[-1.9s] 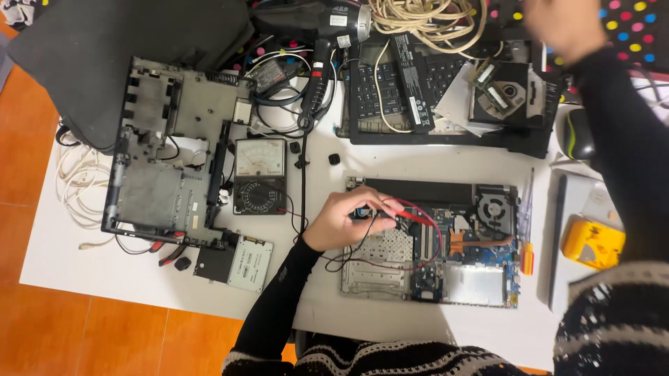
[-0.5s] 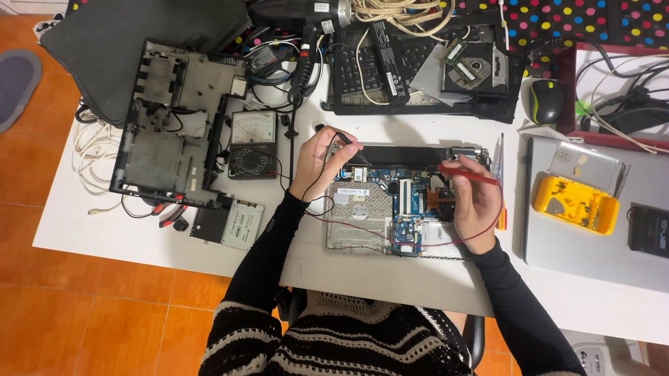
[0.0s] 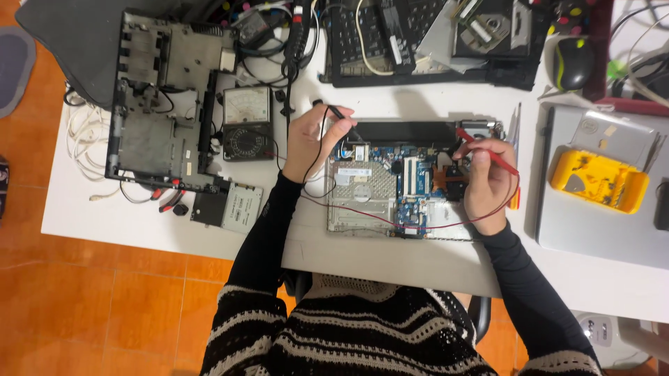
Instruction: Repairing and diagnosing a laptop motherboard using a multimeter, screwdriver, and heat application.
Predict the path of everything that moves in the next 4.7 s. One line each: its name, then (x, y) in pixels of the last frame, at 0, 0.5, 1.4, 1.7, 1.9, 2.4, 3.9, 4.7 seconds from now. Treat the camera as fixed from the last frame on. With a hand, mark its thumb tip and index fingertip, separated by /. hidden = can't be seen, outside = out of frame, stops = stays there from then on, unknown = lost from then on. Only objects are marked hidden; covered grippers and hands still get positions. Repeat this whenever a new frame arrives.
red multimeter probe: (489, 155) (450, 163) (448, 167) (446, 167) (444, 174) (421, 190) (374, 132) (365, 143)
black multimeter probe: (343, 119) (333, 120) (385, 158) (389, 157) (389, 157) (388, 153) (328, 100) (331, 102)
left hand: (348, 123)/(349, 115) (340, 122)/(338, 120) (393, 171)/(392, 161) (397, 168)/(395, 159) (396, 166)/(393, 158) (399, 162)/(393, 153) (335, 105)/(333, 101) (332, 106)/(331, 104)
right hand: (480, 152)/(475, 146) (443, 163)/(443, 158) (455, 156)/(446, 172) (447, 157)/(439, 173) (445, 171)/(438, 177) (408, 192)/(419, 194) (374, 130)/(370, 137) (361, 144)/(359, 145)

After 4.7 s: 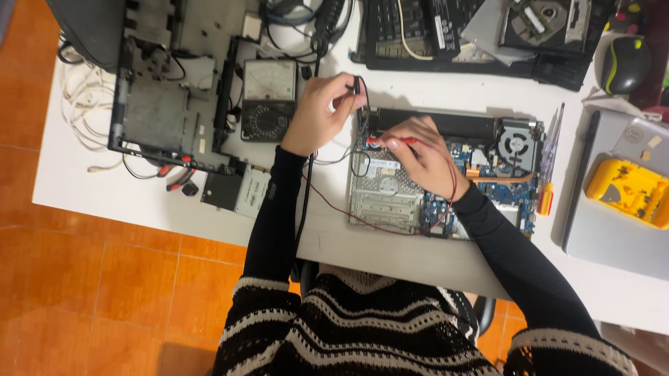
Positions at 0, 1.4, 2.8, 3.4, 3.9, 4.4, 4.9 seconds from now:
red multimeter probe: (392, 141) (391, 141) (390, 140) (456, 99) (396, 104) (428, 107) (574, 171)
black multimeter probe: (358, 90) (360, 91) (361, 89) (353, 80) (353, 81) (354, 82) (375, 100)
left hand: (359, 94)/(358, 91) (368, 97)/(363, 93) (368, 96)/(361, 94) (351, 74)/(352, 72) (356, 74)/(353, 74) (357, 78)/(355, 74) (378, 97)/(374, 91)
right hand: (388, 142)/(384, 142) (389, 144)/(383, 142) (386, 144)/(384, 140) (468, 94)/(446, 102) (397, 100)/(386, 107) (438, 99)/(421, 112) (597, 161)/(564, 176)

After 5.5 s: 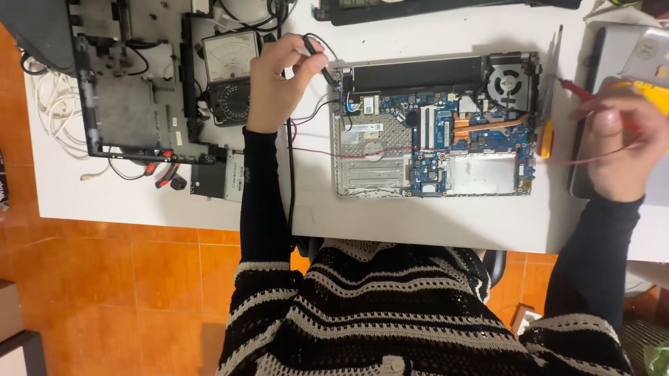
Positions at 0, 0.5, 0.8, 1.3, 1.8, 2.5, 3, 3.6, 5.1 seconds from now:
red multimeter probe: (596, 102) (579, 135) (597, 141) (598, 145) (569, 165) (567, 152) (563, 155) (595, 165) (593, 134)
black multimeter probe: (319, 61) (319, 59) (327, 62) (331, 62) (330, 64) (321, 55) (319, 56) (324, 61) (325, 93)
left hand: (326, 59)/(319, 54) (325, 59)/(317, 56) (333, 63)/(323, 55) (336, 62)/(325, 55) (336, 63)/(326, 58) (330, 62)/(326, 61) (328, 66)/(320, 61) (329, 66)/(321, 61) (324, 103)/(320, 99)
right hand: (603, 117)/(592, 123) (608, 139)/(576, 146) (633, 127)/(593, 150) (629, 128)/(593, 158) (568, 145)/(563, 159) (570, 156)/(562, 169) (565, 154)/(566, 170) (623, 149)/(604, 168) (576, 146)/(574, 144)

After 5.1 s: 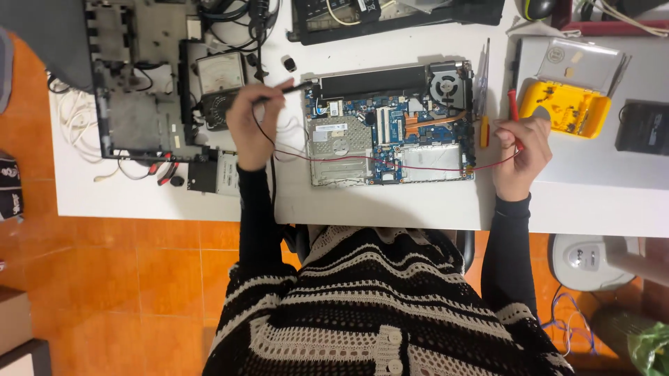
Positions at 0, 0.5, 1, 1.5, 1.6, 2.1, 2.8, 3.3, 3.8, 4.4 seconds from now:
red multimeter probe: (514, 115) (420, 109) (374, 107) (188, 63) (167, 60) (185, 55) (199, 60) (210, 67) stops
black multimeter probe: (282, 91) (341, 166) (331, 158) (159, 87) (137, 84) (162, 69) (179, 89) (189, 105) stops
left hand: (283, 100)/(278, 96) (360, 171)/(349, 167) (344, 157)/(333, 161) (184, 101)/(178, 118) (159, 96)/(154, 112) (167, 80)/(161, 91) (186, 93)/(177, 76) (184, 157)/(184, 112) (271, 217)/(271, 202) (310, 97)/(308, 91)
right hand: (498, 125)/(499, 125) (394, 146)/(404, 110) (350, 151)/(343, 110) (408, 132)/(398, 95) (425, 121)/(415, 83) (445, 105)/(433, 79) (446, 103)/(431, 78) (496, 86)/(484, 64) (517, 85)/(509, 69) (506, 138)/(509, 120)

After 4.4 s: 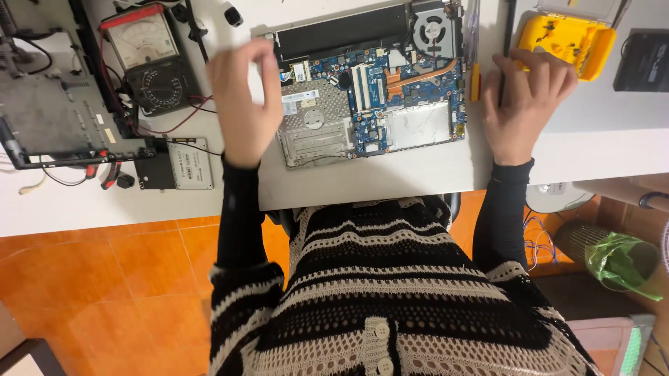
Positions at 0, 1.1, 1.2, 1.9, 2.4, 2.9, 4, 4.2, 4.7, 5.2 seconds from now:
screwdriver with yellow and red handle: (475, 77) (554, 88) (534, 68) (255, 25) (254, 38) (254, 38) (255, 51) (248, 53) (257, 62) (247, 60)
left hand: (270, 61)/(267, 53) (284, 98)/(274, 65) (283, 100)/(274, 70) (281, 104)/(266, 89) (281, 104)/(265, 84) (281, 100)/(265, 81) (279, 99)/(266, 80) (279, 100)/(266, 78) (279, 99)/(265, 80) (278, 99)/(262, 75)
right hand: (495, 83)/(498, 63) (568, 87)/(574, 69) (575, 74)/(578, 44) (269, 19)/outside (257, 29)/(270, 13) (254, 38)/(266, 21) (253, 49)/(254, 31) (249, 57)/(241, 23) (253, 69)/(254, 48) (249, 68)/(235, 53)

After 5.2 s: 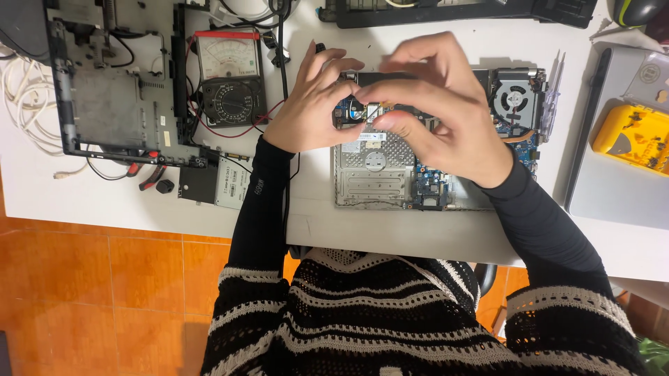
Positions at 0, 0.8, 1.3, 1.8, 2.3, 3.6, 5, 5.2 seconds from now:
right hand: (380, 110)/(373, 94) (384, 108)/(374, 79) (380, 120)/(373, 89) (383, 116)/(372, 88) (389, 112)/(379, 78) (393, 107)/(386, 77) unknown

